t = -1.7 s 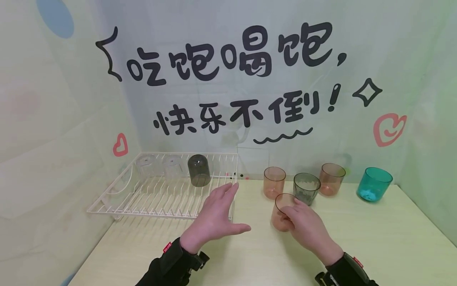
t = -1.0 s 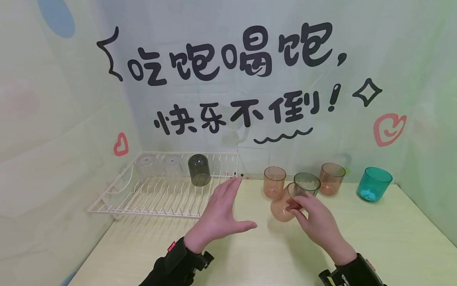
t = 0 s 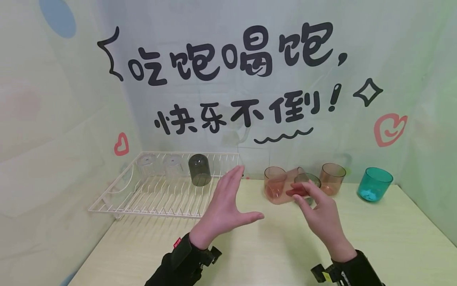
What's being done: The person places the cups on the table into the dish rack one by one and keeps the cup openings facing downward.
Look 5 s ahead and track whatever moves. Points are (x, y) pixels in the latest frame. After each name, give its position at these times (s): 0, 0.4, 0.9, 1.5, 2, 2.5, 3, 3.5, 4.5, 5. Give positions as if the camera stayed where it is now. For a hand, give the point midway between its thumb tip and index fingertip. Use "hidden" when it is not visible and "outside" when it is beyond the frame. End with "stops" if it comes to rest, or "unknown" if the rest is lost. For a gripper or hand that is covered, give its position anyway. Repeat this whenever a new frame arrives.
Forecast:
translucent pink cup: (286, 186) (284, 184) (281, 183) (276, 184) (275, 184) (274, 185) (274, 185) (272, 187) (266, 188) (259, 186)
left hand: (249, 188) (250, 187) (253, 185) (255, 183) (259, 183) (259, 184) (258, 183) (257, 185) (252, 185) (244, 182)

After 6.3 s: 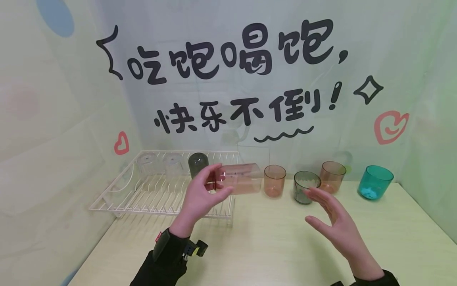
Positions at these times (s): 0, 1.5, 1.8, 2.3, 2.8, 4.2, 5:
translucent pink cup: (238, 179) (219, 163) (217, 161) (217, 158) (218, 158) (221, 167) (221, 173)
left hand: (224, 175) (209, 158) (209, 153) (210, 150) (213, 150) (218, 159) (223, 164)
right hand: (302, 201) (311, 205) (312, 205) (314, 208) (315, 210) (324, 214) (324, 215)

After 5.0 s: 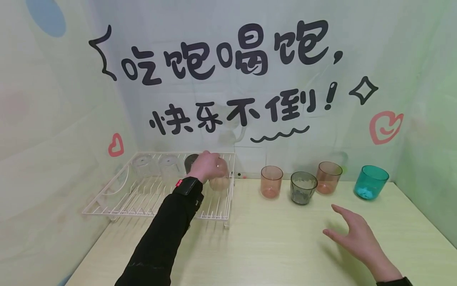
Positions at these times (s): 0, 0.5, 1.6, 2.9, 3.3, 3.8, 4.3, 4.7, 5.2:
left hand: (220, 165) (223, 163) (220, 160) (211, 159) (211, 161) (210, 166) (207, 174) (207, 178) (204, 188)

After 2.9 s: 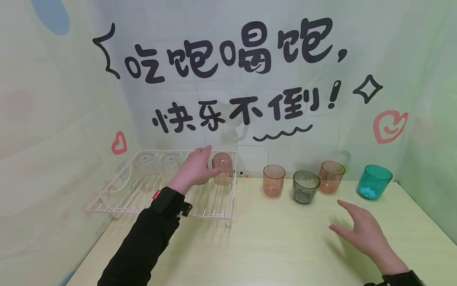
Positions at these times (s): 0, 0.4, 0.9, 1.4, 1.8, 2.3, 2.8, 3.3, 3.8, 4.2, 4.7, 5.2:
left hand: (214, 157) (213, 160) (212, 164) (210, 172) (210, 177) (206, 186) (206, 195) (210, 201) (209, 204) (213, 207) (220, 211) (229, 211)

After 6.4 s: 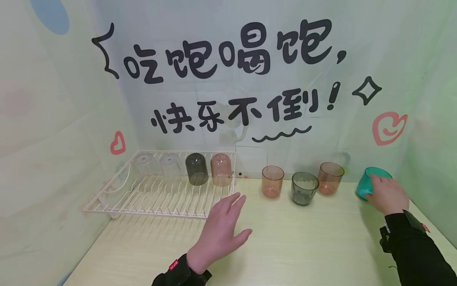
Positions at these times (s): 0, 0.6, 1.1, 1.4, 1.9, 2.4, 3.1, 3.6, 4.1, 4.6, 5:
translucent teal cup: (373, 184) (375, 187) (379, 191) (379, 194) (381, 190) (376, 184) (358, 174) (345, 174) (332, 171) (318, 171) (312, 172)
left hand: (244, 211) (247, 207) (246, 202) (243, 199) (245, 194) (245, 190) (244, 185) (244, 185) (251, 182) (253, 182) (255, 183)
right hand: (359, 185) (363, 188) (369, 192) (370, 195) (373, 196) (369, 191) (353, 181) (345, 182) (335, 181) (325, 181) (318, 184)

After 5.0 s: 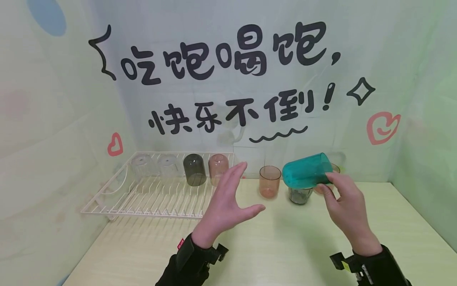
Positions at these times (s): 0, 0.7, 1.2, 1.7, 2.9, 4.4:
translucent teal cup: (307, 172) (293, 174) (287, 175) (282, 178) (278, 183) (276, 185)
right hand: (314, 183) (302, 182) (298, 183) (294, 187) (290, 191) (288, 194)

